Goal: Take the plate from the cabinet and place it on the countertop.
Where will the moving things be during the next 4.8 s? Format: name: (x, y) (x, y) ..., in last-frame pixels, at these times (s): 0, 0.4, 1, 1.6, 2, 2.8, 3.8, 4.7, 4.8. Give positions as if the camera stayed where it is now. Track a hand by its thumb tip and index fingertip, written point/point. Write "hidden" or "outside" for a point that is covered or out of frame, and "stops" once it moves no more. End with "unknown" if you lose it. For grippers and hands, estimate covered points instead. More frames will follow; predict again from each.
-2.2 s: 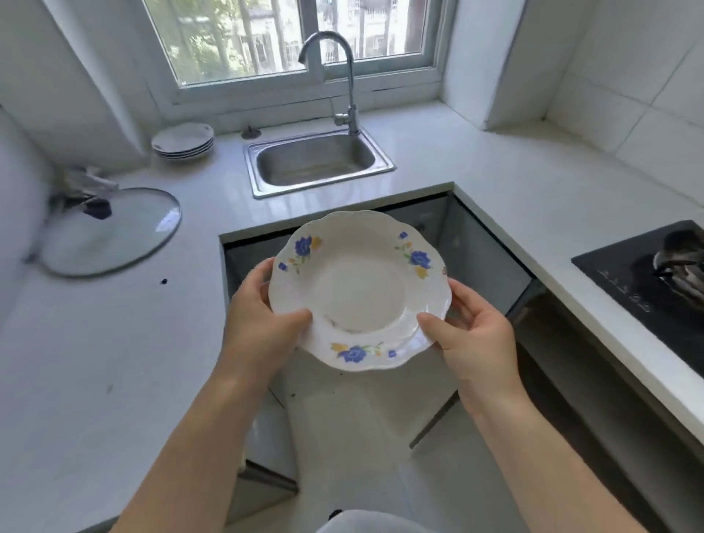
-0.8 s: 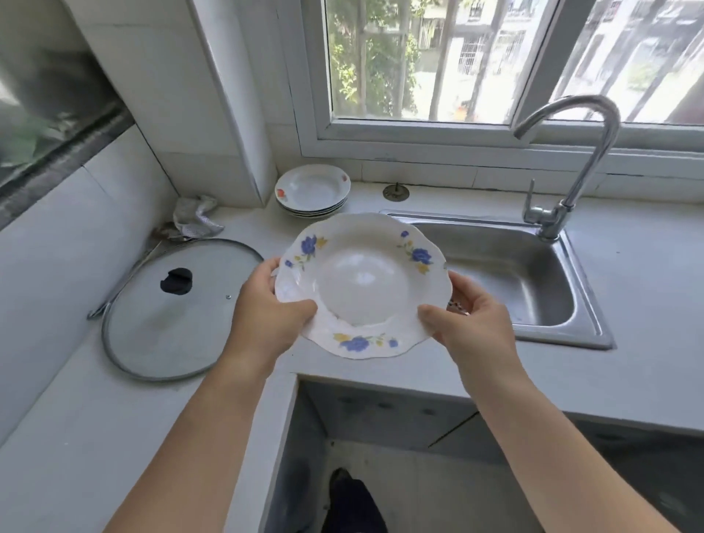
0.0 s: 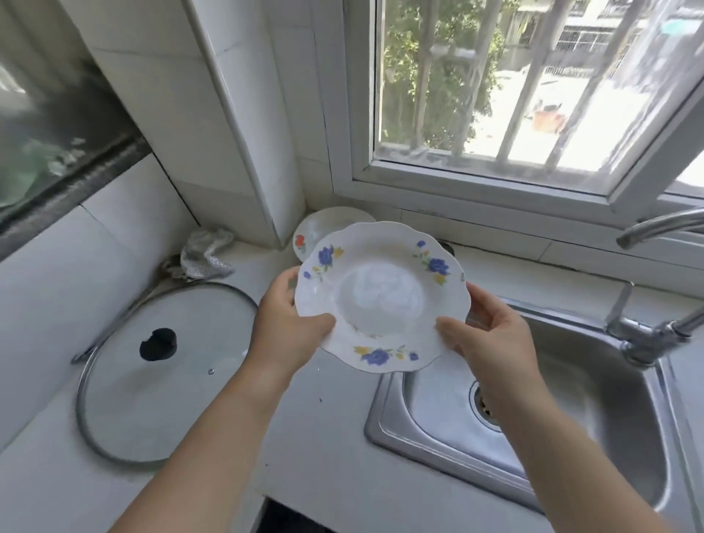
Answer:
white scalloped plate with blue flowers: (382, 297) (338, 246) (335, 228) (337, 227) (332, 228) (330, 225) (330, 220) (375, 246) (375, 246)
left hand: (329, 318)/(321, 272) (307, 271)/(301, 241) (308, 247)/(308, 228) (310, 238)/(311, 224) (307, 244)/(306, 226) (331, 262)/(333, 247) (330, 259)/(334, 251) (478, 401)/(482, 376) (527, 428)/(528, 399)
right hand: (441, 324)/(449, 285) (389, 267)/(391, 235) (373, 251)/(371, 222) (372, 247)/(372, 228) (365, 246)/(367, 232) (343, 260)/(341, 251) (349, 257)/(349, 243) (508, 433)/(507, 386) (554, 462)/(551, 412)

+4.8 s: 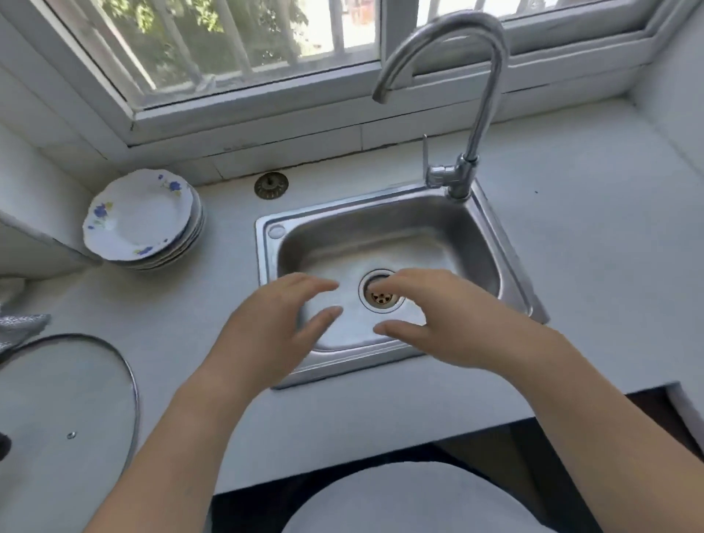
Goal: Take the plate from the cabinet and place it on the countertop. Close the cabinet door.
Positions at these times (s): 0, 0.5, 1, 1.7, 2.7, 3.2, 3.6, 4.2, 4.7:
left hand: (340, 308)/(342, 282) (509, 318)/(526, 292) (653, 506)/(687, 480) outside outside outside outside outside outside
right hand: (369, 322)/(362, 282) (549, 363)/(553, 312) outside outside outside outside outside outside outside

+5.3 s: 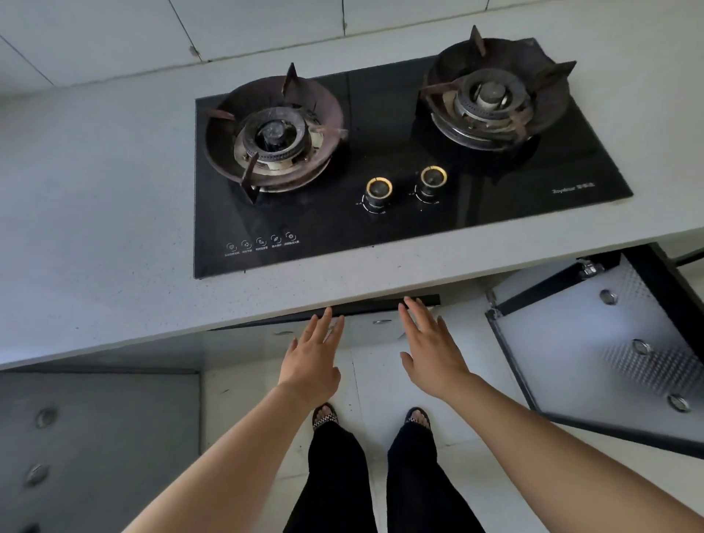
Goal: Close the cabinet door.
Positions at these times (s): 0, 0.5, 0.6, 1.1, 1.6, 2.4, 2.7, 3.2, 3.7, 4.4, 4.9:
grey cabinet door with black trim: (336, 330) (318, 329) stops
grey cabinet door with black trim: (616, 352) (616, 352) (616, 352) (616, 352) (616, 352) (603, 354) (580, 354) (561, 365) (554, 361) (568, 308) (521, 338)
left hand: (332, 361)/(339, 309) (425, 342)/(430, 294) (449, 334)/(459, 290) (613, 322)/(641, 299) outside outside (677, 371)/(703, 370) (644, 361)/(671, 348) (671, 377)/(667, 343) (654, 412)/(645, 360) (599, 415)/(571, 351)
right hand: (400, 346)/(404, 298) (488, 337)/(493, 297) (515, 341)/(523, 304) (687, 383)/outside outside outside outside outside outside (701, 353)/(662, 325) (654, 321)/(620, 296)

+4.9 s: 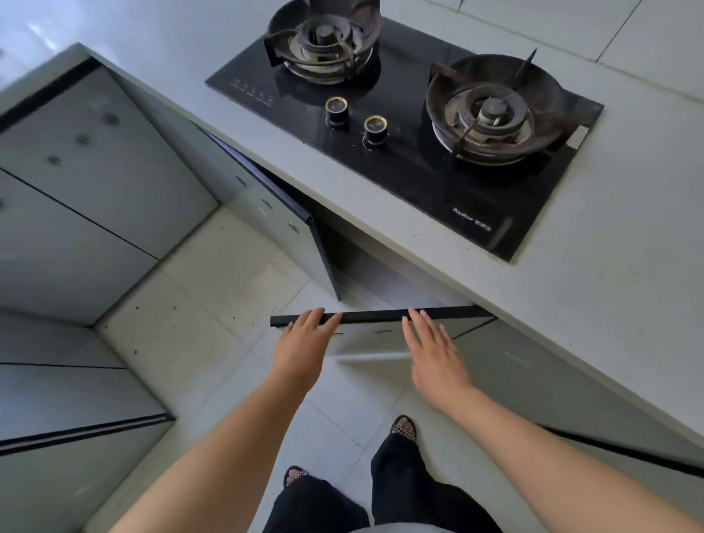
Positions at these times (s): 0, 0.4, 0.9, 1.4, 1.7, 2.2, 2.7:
grey cabinet door with black trim: (377, 332) (380, 310) (383, 297) (387, 289) (389, 295) (391, 288) (388, 283)
left hand: (304, 347)/(337, 302) (306, 318)/(326, 271) (296, 281)/(331, 249) (314, 260)/(340, 229) (294, 256)/(318, 221) (269, 232)/(295, 202) (263, 211)/(294, 188)
right hand: (422, 353)/(410, 307) (418, 336)/(411, 283) (378, 314)/(390, 268) (371, 299)/(390, 260) (344, 291)/(366, 254) (311, 269)/(332, 228) (301, 251)/(331, 218)

